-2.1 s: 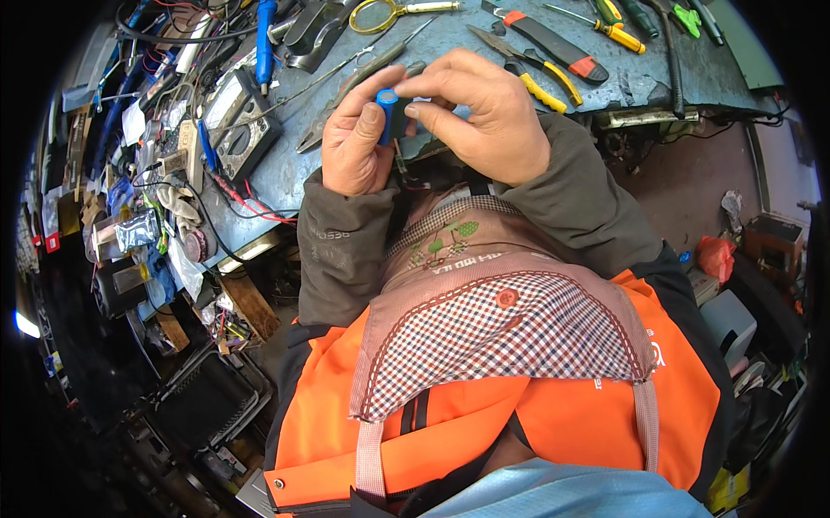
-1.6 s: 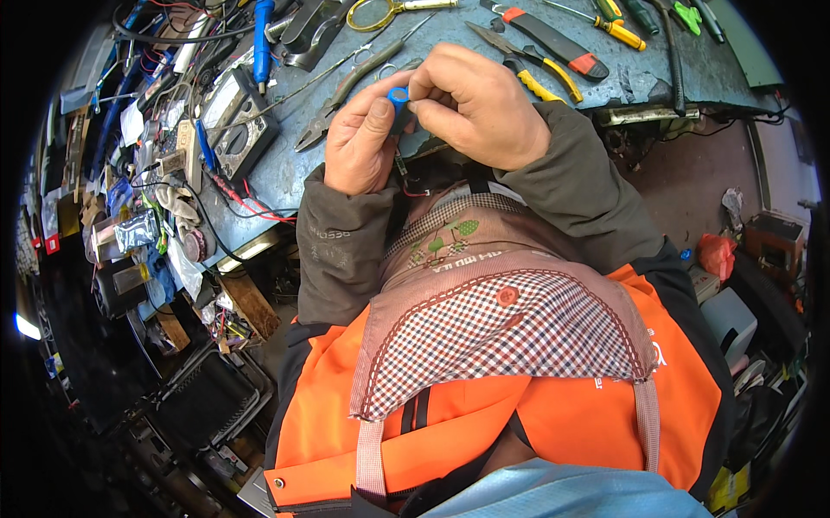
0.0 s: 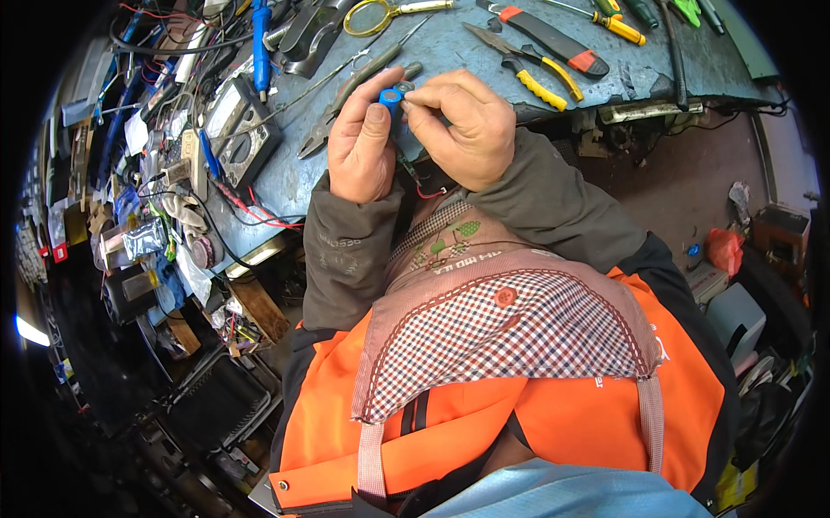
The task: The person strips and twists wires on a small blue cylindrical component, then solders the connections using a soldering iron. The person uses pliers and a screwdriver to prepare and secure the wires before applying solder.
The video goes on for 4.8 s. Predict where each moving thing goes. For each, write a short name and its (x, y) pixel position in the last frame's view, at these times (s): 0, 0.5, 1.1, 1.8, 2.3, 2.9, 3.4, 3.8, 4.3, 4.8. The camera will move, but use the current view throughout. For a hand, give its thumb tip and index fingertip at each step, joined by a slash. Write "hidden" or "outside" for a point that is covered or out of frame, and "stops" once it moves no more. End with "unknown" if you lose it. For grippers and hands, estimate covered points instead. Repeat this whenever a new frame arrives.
left hand: (377, 105)/(395, 72) (376, 108)/(394, 75) (355, 100)/(382, 69) (369, 100)/(392, 74) (364, 100)/(388, 74) (361, 96)/(388, 72) (365, 94)/(391, 72) (359, 95)/(391, 72) (357, 93)/(387, 72) (341, 94)/(370, 69)
right hand: (411, 109)/(414, 100) (409, 110)/(415, 100) (405, 112)/(404, 79) (401, 106)/(408, 98) (400, 111)/(407, 99) (399, 117)/(409, 104) (401, 121)/(408, 105) (402, 128)/(408, 114) (402, 132)/(408, 120) (400, 126)/(394, 90)

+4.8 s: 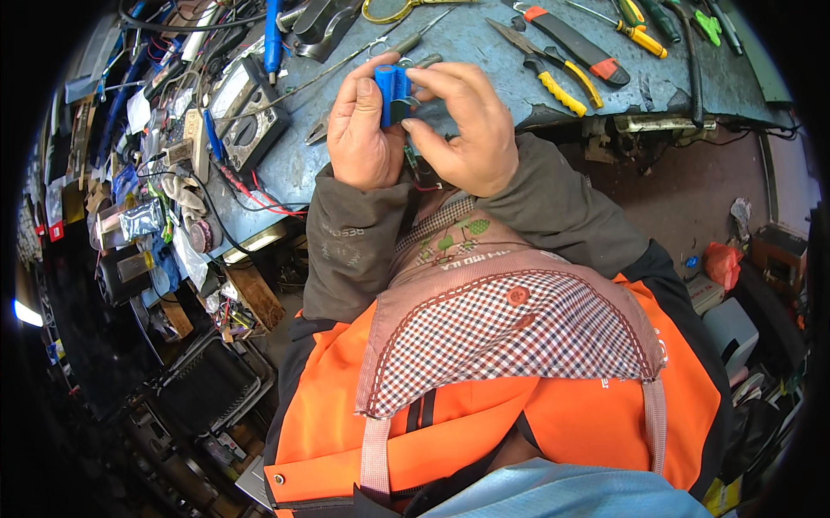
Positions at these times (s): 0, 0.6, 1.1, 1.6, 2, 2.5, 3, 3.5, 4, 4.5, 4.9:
small dark green insulating strip: (410, 104) (422, 115) (419, 128) (444, 145) (503, 24) outside outside hidden hidden hidden hidden
left hand: (356, 81)/(388, 57) (381, 80)/(402, 58) (372, 79)/(392, 54) (349, 75)/(377, 55) (358, 78)/(384, 56) (366, 77)/(392, 57) unknown
right hand: (415, 119)/(414, 81) (415, 120)/(417, 105) (415, 133)/(416, 116) (426, 151)/(435, 136) (539, 12)/(515, 24) outside outside outside outside outside (439, 53)/(428, 40)

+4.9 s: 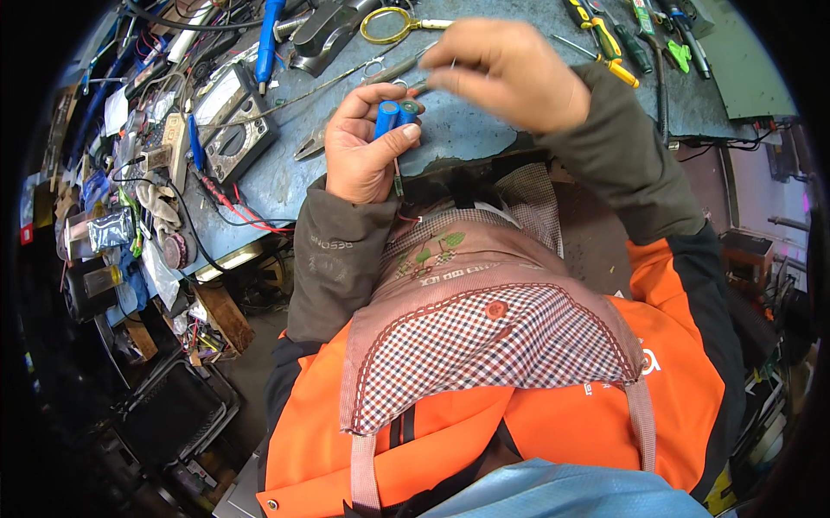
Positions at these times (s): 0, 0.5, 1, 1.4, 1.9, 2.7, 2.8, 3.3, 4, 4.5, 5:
blue two-cell battery pack with small circuit board: (393, 120) (404, 125) (404, 130) (376, 166) (373, 165) (378, 158) stops
black and red utility knife: (552, 71) (552, 71) (552, 71) (540, 55) (479, 133) (419, 168) stops
left hand: (415, 129)/(400, 90) (427, 139)/(410, 109) (426, 139)/(412, 117) (399, 163)/(386, 141) (400, 166)/(389, 140) (401, 166)/(397, 146) (403, 165)/(398, 148) (404, 163)/(398, 152) (404, 163)/(392, 150) stops
right hand: (441, 78)/(432, 64) (445, 122)/(435, 111) (508, 94)/(512, 72) (539, 65)/(548, 54) (464, 151)/(446, 102) (441, 185)/(420, 153) stops

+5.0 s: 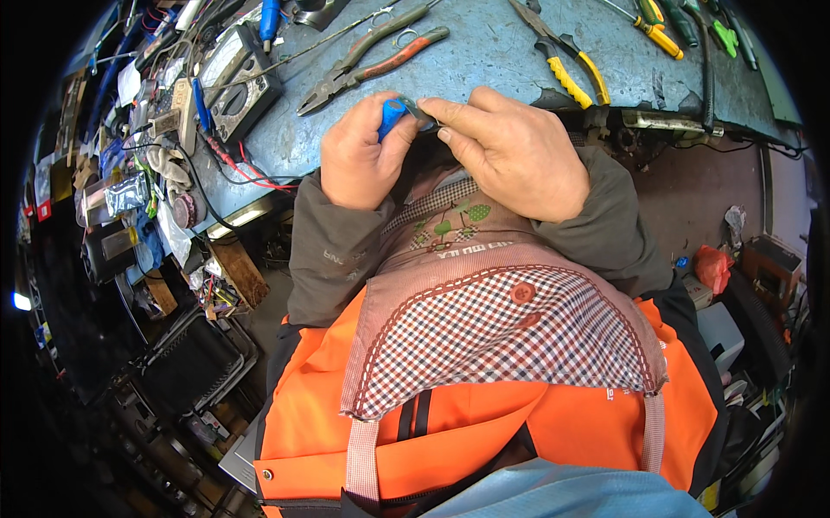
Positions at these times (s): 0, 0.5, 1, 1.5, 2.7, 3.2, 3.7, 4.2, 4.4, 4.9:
blue two-cell battery pack with small circuit board: (392, 115) (377, 115) (382, 111) (388, 123) (402, 129) (402, 130) (403, 130) (409, 133) stops
black and red utility knife: (425, 119) (415, 120) (465, 81) (523, 48) stops
left hand: (413, 118)/(400, 98) (400, 122)/(394, 103) (414, 118)/(401, 107) (418, 123)/(402, 105) (415, 132)/(412, 106) (413, 132)/(412, 106) (422, 128)/(414, 106) (419, 137)/(419, 111) stops
right hand: (452, 138)/(432, 111) (441, 138)/(420, 108) (457, 92)/(445, 50) (422, 114)/(412, 94) (424, 123)/(432, 108) (422, 119)/(431, 107) (432, 118)/(425, 109) (428, 128)/(437, 116) (429, 126)/(437, 115) (437, 123)/(432, 119)

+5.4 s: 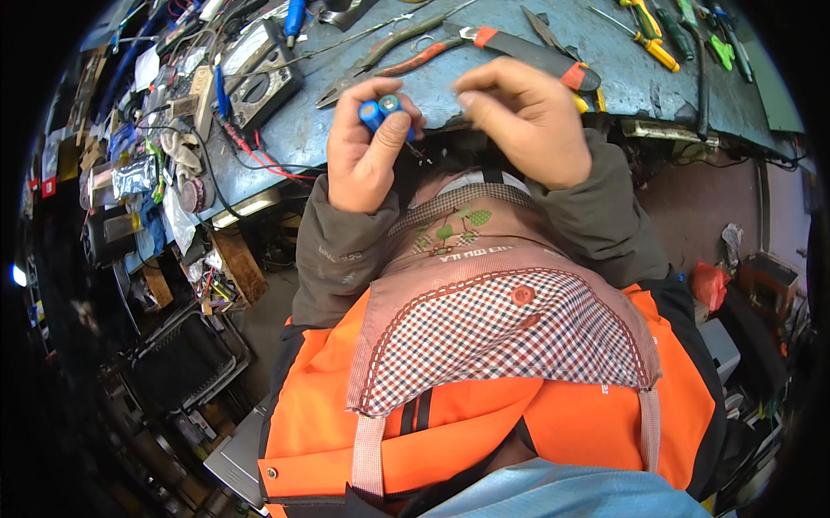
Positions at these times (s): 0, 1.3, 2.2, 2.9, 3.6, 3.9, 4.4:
blue two-cell battery pack with small circuit board: (384, 117) (421, 107) (420, 107) (420, 106) (420, 106) (422, 108) (414, 106)
black and red utility knife: (532, 56) (474, 124) (471, 124) (450, 102) (473, 103) (485, 104) (563, 64)
left hand: (408, 118)/(393, 83) (428, 117)/(423, 106) (429, 118)/(424, 105) (429, 117)/(426, 104) (429, 118)/(426, 104) (431, 117)/(424, 101) (430, 118)/(419, 98)
right hand: (471, 96)/(459, 85) (476, 138)/(467, 101) (473, 135)/(462, 100) (473, 143)/(461, 98) (469, 141)/(453, 99) (486, 114)/(471, 79) (460, 97)/(451, 66)

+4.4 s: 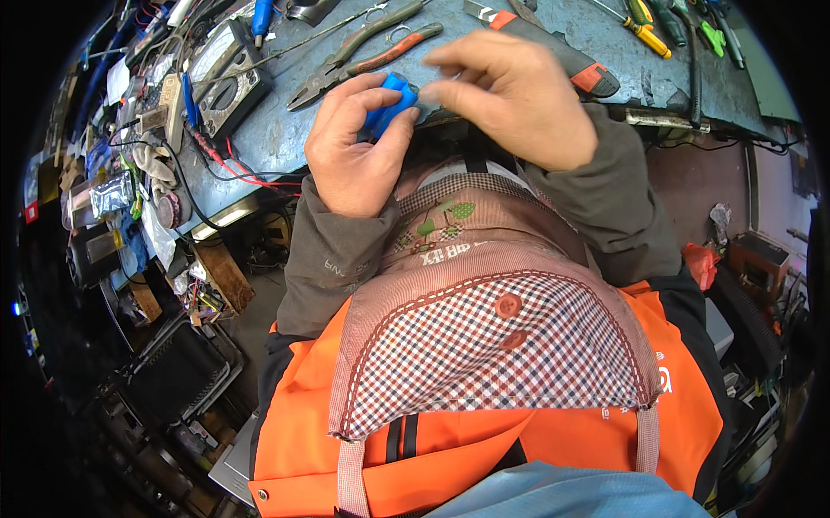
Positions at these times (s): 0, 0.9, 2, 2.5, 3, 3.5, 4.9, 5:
blue two-cell battery pack with small circuit board: (390, 104) (398, 105) (399, 108) (399, 106) (397, 108) (397, 106) (400, 126) (395, 122)
left hand: (408, 115)/(395, 95) (416, 119)/(401, 99) (415, 118)/(400, 97) (414, 117)/(399, 96) (411, 120)/(396, 99) (409, 127)/(409, 111) (404, 127)/(400, 104) (411, 131)/(400, 107)
right hand: (439, 91)/(428, 58) (432, 94)/(428, 85) (432, 90)/(437, 84) (430, 87)/(434, 81) (433, 96)/(424, 88) (425, 101)/(424, 108) (422, 111)/(410, 106) (423, 108)/(408, 104)

